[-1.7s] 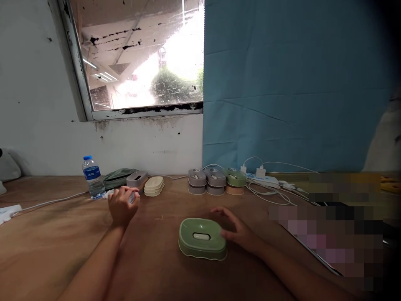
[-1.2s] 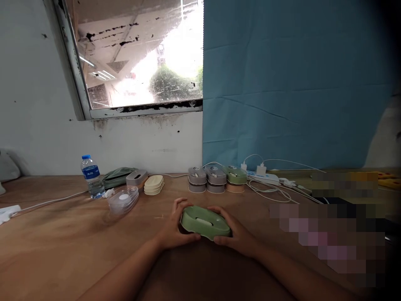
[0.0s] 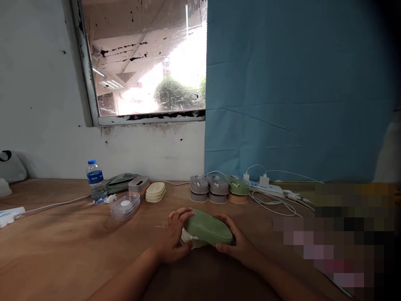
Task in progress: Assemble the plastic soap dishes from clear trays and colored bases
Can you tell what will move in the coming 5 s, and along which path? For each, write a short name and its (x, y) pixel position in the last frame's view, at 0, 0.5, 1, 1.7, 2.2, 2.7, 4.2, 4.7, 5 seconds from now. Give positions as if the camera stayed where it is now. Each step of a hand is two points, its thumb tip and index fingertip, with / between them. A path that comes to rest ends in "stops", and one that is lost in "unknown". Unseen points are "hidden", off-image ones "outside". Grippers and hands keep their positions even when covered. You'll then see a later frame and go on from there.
green slotted soap dish tray: (209, 227) (209, 228) (153, 207) (146, 209) (147, 212) stops
cream soap dish base: (197, 239) (197, 239) (197, 239) (197, 232) (203, 230) (207, 231) (204, 218) (161, 178) (161, 185)
left hand: (191, 243)/(194, 215) (191, 238)/(198, 229) (162, 214)/(161, 212) (151, 218)/(150, 214) (158, 195)/(155, 191) (158, 196)/(158, 194) (189, 230)/(197, 228) (162, 185)/(162, 185) (161, 191)/(159, 191)
right hand: (217, 244)/(215, 218) (219, 244)/(219, 212) (224, 222)/(221, 217) (217, 242)/(212, 242) (217, 244)/(208, 234) (220, 245)/(211, 235) (218, 230)/(215, 221) (221, 237)/(216, 231) (222, 238)/(216, 231)

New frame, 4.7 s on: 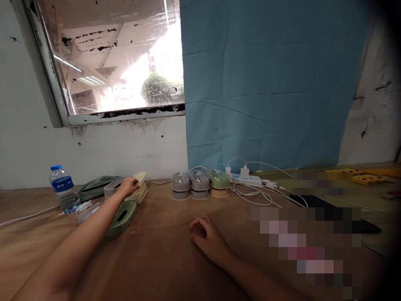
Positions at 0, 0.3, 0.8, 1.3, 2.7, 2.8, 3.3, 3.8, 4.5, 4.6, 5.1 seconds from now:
cream soap dish base: (138, 179) (139, 186) (138, 187) (133, 187) stops
clear plastic soap dish lid: (180, 178) (180, 178) (180, 178) (180, 178) (182, 236) (181, 234) (183, 231) (201, 203) (196, 211) (198, 208) (198, 203)
gray slotted soap dish tray: (180, 182) (180, 182) (180, 182) (180, 182) (181, 244) (181, 242) (182, 240) (178, 239) (178, 242) (175, 242) (177, 247)
cream soap dish base: hidden hidden hidden hidden (180, 249) (179, 246) (181, 243) (177, 240) (176, 240) (173, 241) (176, 248)
left hand: (139, 187)/(140, 186) (140, 192)/(138, 192) (148, 191)/(145, 182) (188, 188)/(179, 177) (168, 271)/(164, 217) (169, 269)/(163, 215) (170, 265)/(162, 216) (163, 271)/(165, 225) (162, 266)/(167, 237) (162, 268)/(164, 227) (167, 268)/(166, 222)
right hand: (197, 236)/(191, 230) (198, 236)/(192, 230) (197, 236)/(192, 229) (198, 237)/(192, 231) (189, 260)/(187, 217) (188, 258)/(188, 217) (189, 253)/(190, 216) (215, 202)/(199, 213) (203, 216)/(202, 210) (204, 215)/(206, 205) (203, 212)/(207, 198)

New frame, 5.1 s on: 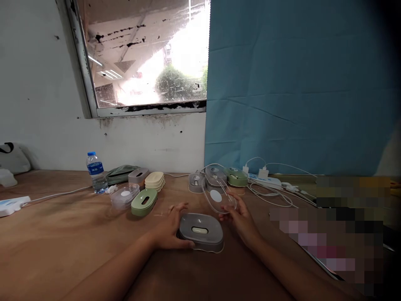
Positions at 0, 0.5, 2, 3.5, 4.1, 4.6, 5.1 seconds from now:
clear plastic soap dish lid: (218, 196) (201, 206) (121, 193) stops
gray slotted soap dish tray: (200, 231) (205, 235) (200, 231) (200, 231) (201, 231) (204, 218) (205, 213)
cream soap dish base: (200, 232) (203, 232) (200, 231) (200, 231) (201, 231) (205, 219) (206, 214)
left hand: (192, 246)/(190, 209) (204, 241)/(210, 222) (115, 193)/(117, 191) (124, 200)/(120, 198) (126, 192)/(123, 187) (182, 206)/(180, 203) (183, 209)/(185, 208)
right hand: (225, 204)/(228, 193) (213, 221)/(210, 206) (213, 230)/(205, 218) (214, 230)/(206, 223) (214, 261)/(203, 217) (211, 240)/(209, 205) (209, 235)/(211, 200)

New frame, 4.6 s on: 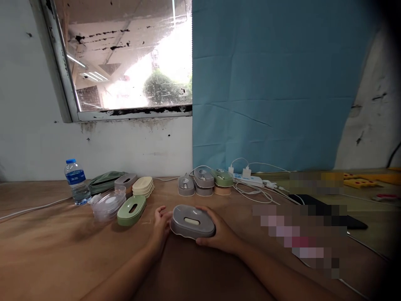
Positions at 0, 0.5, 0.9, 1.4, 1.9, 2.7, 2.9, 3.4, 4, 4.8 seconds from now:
gray slotted soap dish tray: (192, 222) (193, 217) (195, 213) (197, 209) (195, 222) (135, 200) (134, 200) stops
cream soap dish base: (192, 223) (192, 219) (186, 231) (195, 237) stops
left hand: (170, 212)/(169, 209) (172, 214)/(173, 213) (172, 214)/(174, 216) (176, 225)/(177, 220) (181, 241)/(190, 226) (143, 206)/(142, 205) (141, 206)/(140, 205) (141, 207)/(139, 206) (141, 207)/(140, 204) (140, 206)/(140, 201)
right hand: (199, 244)/(197, 208) (197, 239)/(198, 203) (199, 231)/(200, 201) (201, 224)/(207, 201) (202, 239)/(208, 205) (203, 220)/(203, 207) (203, 219)/(202, 207) (203, 220)/(202, 210) (202, 223)/(201, 213) (201, 224)/(200, 215)

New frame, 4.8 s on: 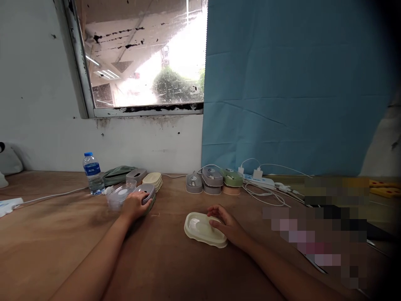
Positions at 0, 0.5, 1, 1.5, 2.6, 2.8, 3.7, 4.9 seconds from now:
cream soap dish base: (206, 229) (206, 229) (206, 229) (205, 227) (156, 173) (157, 175) (152, 176) (152, 176)
clear plastic soap dish lid: (194, 179) (194, 179) (194, 179) (194, 179) (194, 179) (194, 179) (188, 184) (187, 212)
gray slotted soap dish tray: (194, 185) (194, 185) (194, 185) (194, 185) (194, 185) (194, 185) (187, 188) (194, 221)
left hand: (151, 199)/(150, 195) (154, 205)/(151, 194) (151, 206)/(152, 194) (162, 208)/(164, 193) (156, 179)/(155, 177) (156, 180)/(155, 179) (195, 194)/(186, 181) (171, 203)/(170, 194)
right hand: (209, 220)/(208, 212) (210, 220)/(209, 212) (209, 221)/(209, 213) (210, 246)/(205, 212) (209, 227)/(207, 214) (208, 227)/(207, 215) (211, 225)/(209, 213) (211, 223)/(207, 208)

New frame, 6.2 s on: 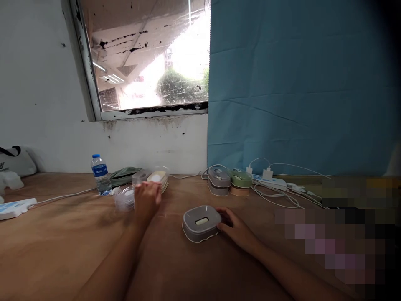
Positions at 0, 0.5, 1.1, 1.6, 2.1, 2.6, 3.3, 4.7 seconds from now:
clear plastic soap dish lid: (154, 178) (126, 190) stops
gray slotted soap dish tray: (202, 222) (202, 223) (202, 223) (202, 223) (202, 223) (200, 219) (199, 218) (179, 197)
left hand: (160, 189)/(162, 186) (131, 188)/(132, 187) (133, 191)/(132, 193) (134, 191)/(133, 190) (152, 189)/(151, 183) (205, 240)/(195, 204) (200, 232)/(193, 207) (172, 196)/(179, 197)
right hand: (219, 223)/(215, 210) (219, 224)/(215, 212) (219, 224)/(215, 212) (219, 224)/(215, 212) (218, 229)/(213, 213) (212, 234)/(209, 225) (212, 230)/(211, 209) (215, 226)/(215, 213)

